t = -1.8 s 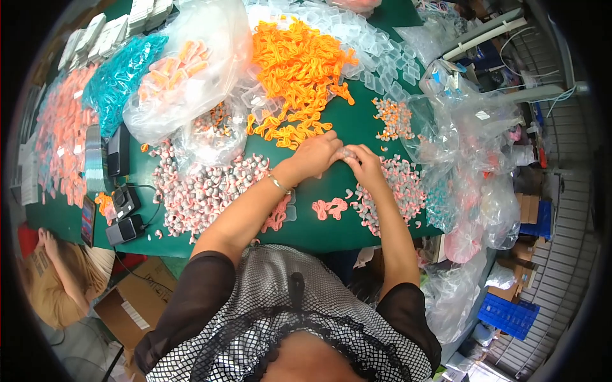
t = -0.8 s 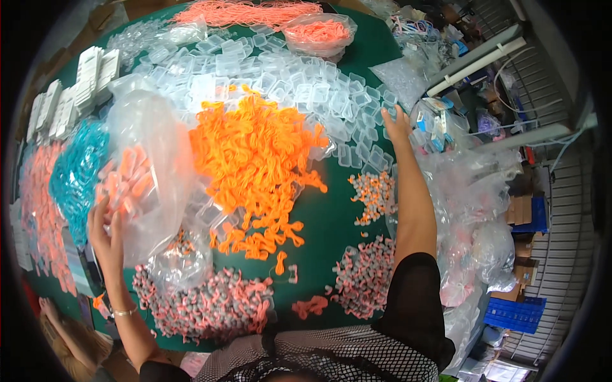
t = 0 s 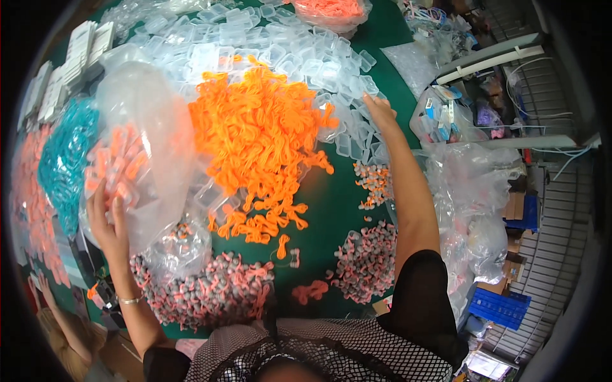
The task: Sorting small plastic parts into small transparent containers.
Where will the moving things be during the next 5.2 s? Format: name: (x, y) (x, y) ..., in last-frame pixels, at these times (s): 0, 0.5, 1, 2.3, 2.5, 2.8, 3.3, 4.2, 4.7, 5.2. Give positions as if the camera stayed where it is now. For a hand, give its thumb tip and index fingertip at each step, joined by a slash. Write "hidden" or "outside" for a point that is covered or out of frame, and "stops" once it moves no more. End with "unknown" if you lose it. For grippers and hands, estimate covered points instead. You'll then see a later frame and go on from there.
small clear plastic case: hidden hidden (334, 205) (313, 251) stops
left hand: (114, 198)/(103, 179) (110, 213)/(95, 199) (250, 254)/(249, 245) (185, 188)/(175, 172) (186, 191)/(176, 180) (188, 205)/(185, 195) (193, 208)/(194, 202) (294, 251)/(296, 244) (315, 247)/(313, 244) (310, 254)/(311, 244)
right hand: (362, 94)/(371, 97) (345, 114)/(345, 115) (341, 130)/(337, 126) (321, 234)/(331, 218) (320, 235)/(328, 222) (320, 236)/(327, 224) (327, 235)/(332, 226) (329, 212)/(329, 207) (327, 245)/(330, 244) (321, 247)/(324, 245)

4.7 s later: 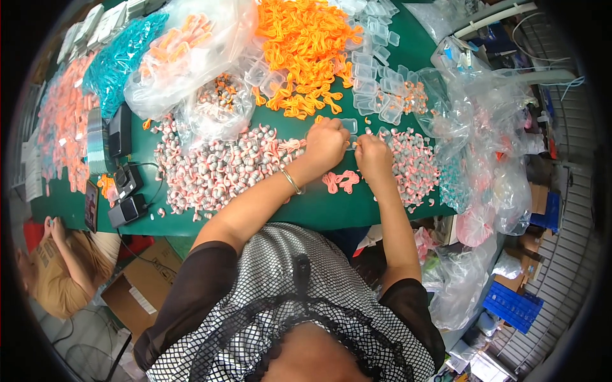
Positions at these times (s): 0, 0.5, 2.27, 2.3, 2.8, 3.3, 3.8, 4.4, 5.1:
small clear plastic case: hidden hidden (347, 100) (347, 100) (347, 100) (347, 100) (347, 100) (347, 100) (345, 124)
left hand: (347, 143)/(345, 139) (342, 151)/(343, 138) (341, 150)/(341, 131) (341, 149)/(341, 130) (341, 151)/(342, 133) (341, 152)/(343, 135) (342, 150)/(347, 127) (338, 140)/(333, 134) (173, 51)/(164, 51)
right hand: (359, 144)/(361, 142) (353, 146)/(356, 144) (350, 142)/(349, 133) (348, 142)/(347, 134) (348, 144)/(346, 141) (355, 138)/(353, 130) (355, 145)/(357, 131) (343, 144)/(343, 134) (349, 139)/(349, 129)

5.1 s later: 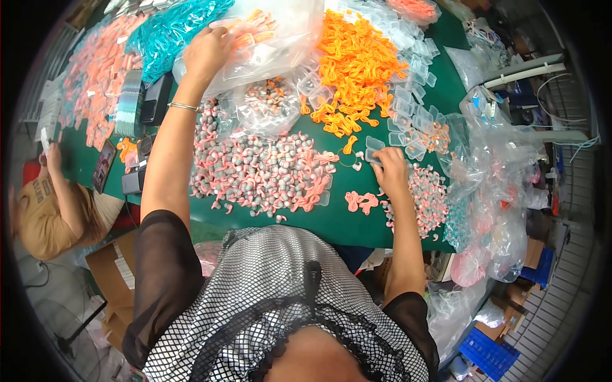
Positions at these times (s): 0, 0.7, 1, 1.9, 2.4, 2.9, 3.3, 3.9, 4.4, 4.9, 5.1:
small clear plastic case: (375, 150) (371, 149) (373, 150) (373, 150) (373, 150) (373, 150) (373, 150) (375, 151) (377, 155) (380, 163) (374, 156)
bundled orange cord: hidden hidden hidden (369, 121) (369, 121) (369, 121) (371, 125) (374, 158) (375, 160) hidden hidden
left hand: (234, 37)/(223, 34) (269, 101)/(271, 97) (280, 90)/(277, 87) (369, 162)/(368, 158) (368, 167)/(372, 154) (365, 168)/(367, 156) (365, 169)/(368, 155) (365, 167)/(372, 148) (367, 164)/(374, 142) (373, 166)/(373, 158) (367, 160)/(367, 154)
right hand: (375, 165)/(377, 156) (369, 169)/(372, 161) (403, 160)/(404, 156) (376, 161)/(378, 159) (376, 159)/(377, 159) (379, 159)/(379, 156) (378, 129)/(379, 124) (379, 161)/(380, 155) (381, 154)/(383, 144) (377, 170)/(379, 159) (382, 160)/(384, 151)

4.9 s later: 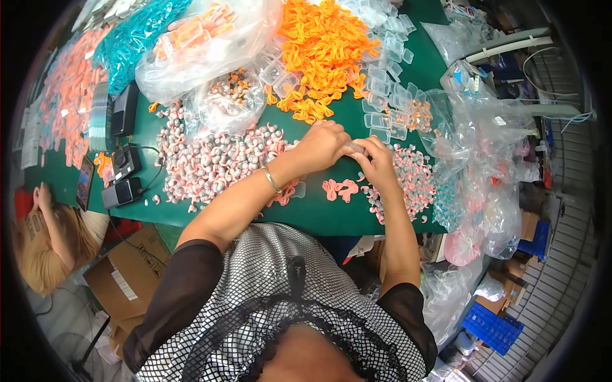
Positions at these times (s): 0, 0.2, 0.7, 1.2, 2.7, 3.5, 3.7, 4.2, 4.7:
small clear plastic case: (379, 127) (379, 127) (368, 133) (351, 130) stops
bundled orange cord: hidden hidden hidden hidden hidden hidden hidden (331, 112) (356, 133)
left hand: (349, 152)/(348, 143) (341, 146)/(340, 140) (183, 35)/(178, 27) (276, 113)/(281, 102) (248, 90)/(252, 79) (347, 139)/(347, 135) (347, 145)/(349, 132) (344, 151)/(346, 135) (342, 149)/(346, 130)
right hand: (354, 154)/(355, 143) (359, 144)/(360, 134) (372, 135)/(375, 130) (354, 134)/(354, 127) (359, 140)/(360, 138) (356, 144)/(356, 142) (360, 137)/(361, 134) (337, 115)/(337, 112) (367, 138)/(368, 133)

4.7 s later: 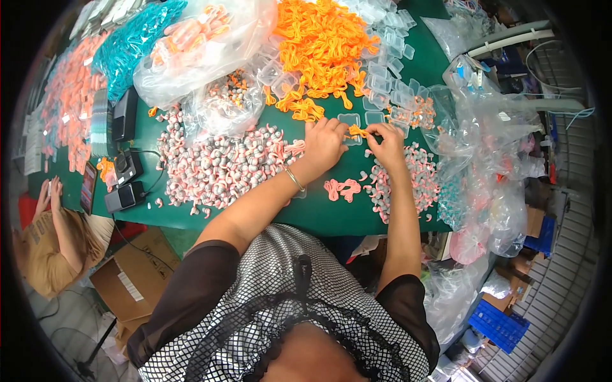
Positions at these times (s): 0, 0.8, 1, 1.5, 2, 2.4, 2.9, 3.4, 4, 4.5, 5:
small clear plastic case: (350, 130) (351, 130) (351, 130) (355, 132) (354, 142) (354, 144) hidden hidden hidden hidden hidden
small clear plastic case: (374, 119) (374, 119) (374, 119) (374, 119) (374, 119) (374, 119) (362, 117) (356, 122) stops
bundled orange cord: (357, 131) (349, 136) (350, 136) (353, 139) (354, 143) hidden hidden hidden hidden hidden hidden
orange and gray earplug: hidden hidden hidden hidden hidden hidden hidden hidden hidden (414, 124) (366, 136)
left hand: (344, 148)/(347, 129) (343, 148)/(346, 129) (344, 147)/(347, 129) (344, 149)/(345, 134) (346, 145)/(349, 129) (350, 144)/(347, 138) (179, 38)/(169, 35) (238, 96)/(239, 90) (237, 89)/(236, 86) (276, 110)/(280, 103) (343, 133)/(350, 123)
right hand: (369, 135)/(369, 131) (360, 138)/(355, 132) (360, 134)/(356, 125) (359, 128)/(361, 118) (360, 144)/(359, 134) (354, 147)/(356, 137) (360, 133)/(358, 127) (349, 137)/(349, 132) (355, 138)/(354, 134) (412, 129)/(414, 126) (369, 137)/(370, 133)

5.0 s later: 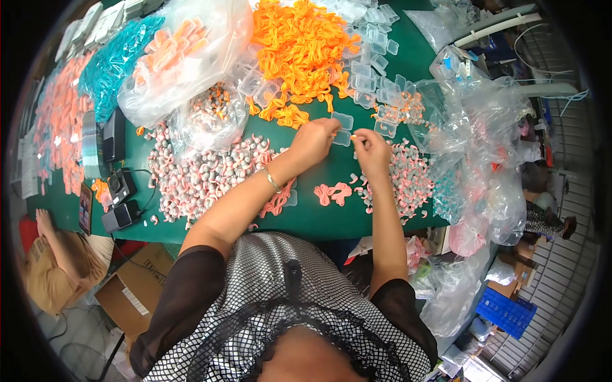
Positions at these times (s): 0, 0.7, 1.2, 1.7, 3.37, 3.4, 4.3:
small clear plastic case: (386, 123) (386, 123) (386, 123) (386, 123) (376, 127) (372, 128) (338, 134)
bundled orange cord: (329, 102) (329, 102) (340, 97) (340, 135) hidden hidden hidden
left hand: (331, 136)/(337, 126) (334, 140)/(340, 126) (332, 145)/(336, 131) (332, 145)/(336, 128) (184, 62)/(178, 51) (169, 62)/(161, 53) (228, 97)/(226, 94)
right hand: (358, 138)/(358, 134) (349, 121)/(350, 118) (341, 105)/(345, 102) (347, 135)/(348, 128) (381, 129)/(381, 122) (378, 130)/(378, 123) (344, 137)/(341, 128)

